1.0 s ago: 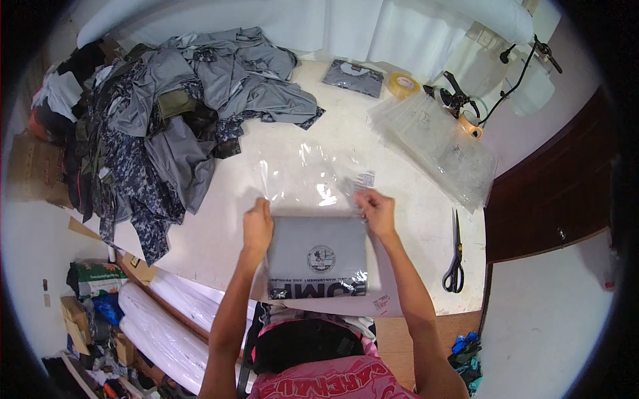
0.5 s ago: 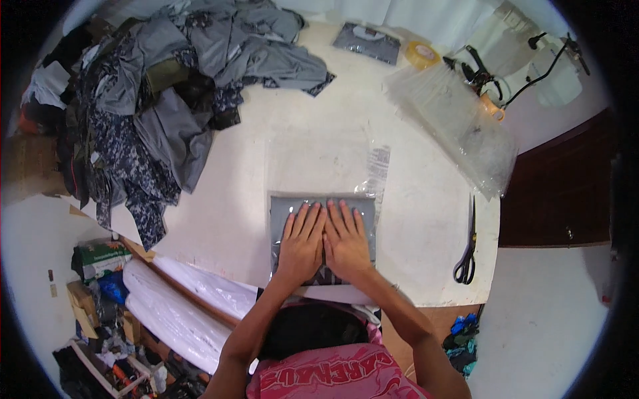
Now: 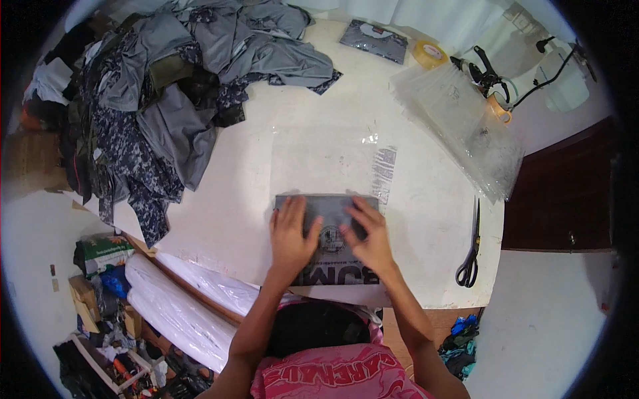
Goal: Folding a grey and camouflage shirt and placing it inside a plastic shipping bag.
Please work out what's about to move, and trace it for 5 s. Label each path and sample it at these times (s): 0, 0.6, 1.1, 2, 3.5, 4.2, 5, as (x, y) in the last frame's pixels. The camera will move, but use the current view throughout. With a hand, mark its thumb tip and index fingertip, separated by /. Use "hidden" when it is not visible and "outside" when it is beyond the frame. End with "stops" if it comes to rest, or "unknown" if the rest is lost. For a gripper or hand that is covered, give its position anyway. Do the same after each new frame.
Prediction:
left hand: (314, 220)/(304, 201) (280, 190)/(278, 187) (276, 194)/(278, 191) (272, 249)/(276, 237) (319, 237)/(316, 213) (319, 237)/(315, 212) (305, 251)/(294, 225)
right hand: (345, 226)/(353, 201) (374, 196)/(375, 193) (375, 199)/(375, 196) (388, 243)/(378, 237) (327, 230)/(332, 203) (326, 231)/(333, 205) (366, 231)/(374, 234)

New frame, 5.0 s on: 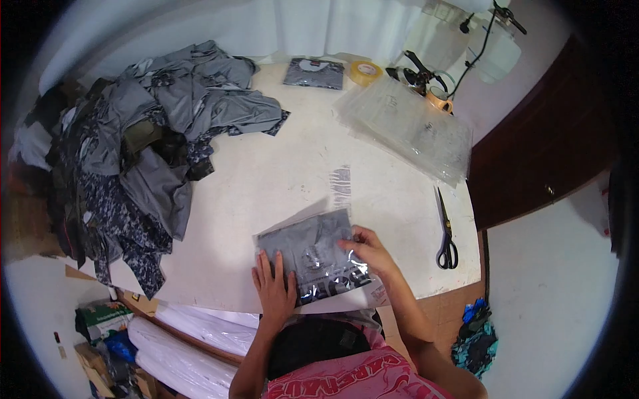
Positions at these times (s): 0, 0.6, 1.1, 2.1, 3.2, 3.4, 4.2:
folded grey camouflage shirt in clear plastic bag: (313, 256) (327, 219) (322, 214) (315, 70) stops
left hand: (291, 276)/(275, 255) (272, 256)/(261, 241) (294, 235)/(277, 211) (258, 200)/(256, 196) (291, 154)/(281, 139) (291, 154)/(281, 140) (265, 172)/(265, 166)
right hand: (339, 244)/(346, 244) (288, 264)/(293, 256) (341, 236)/(341, 242) (314, 111)/(314, 110) (307, 100)/(309, 86) (312, 94)/(318, 84) (276, 141)/(278, 118)

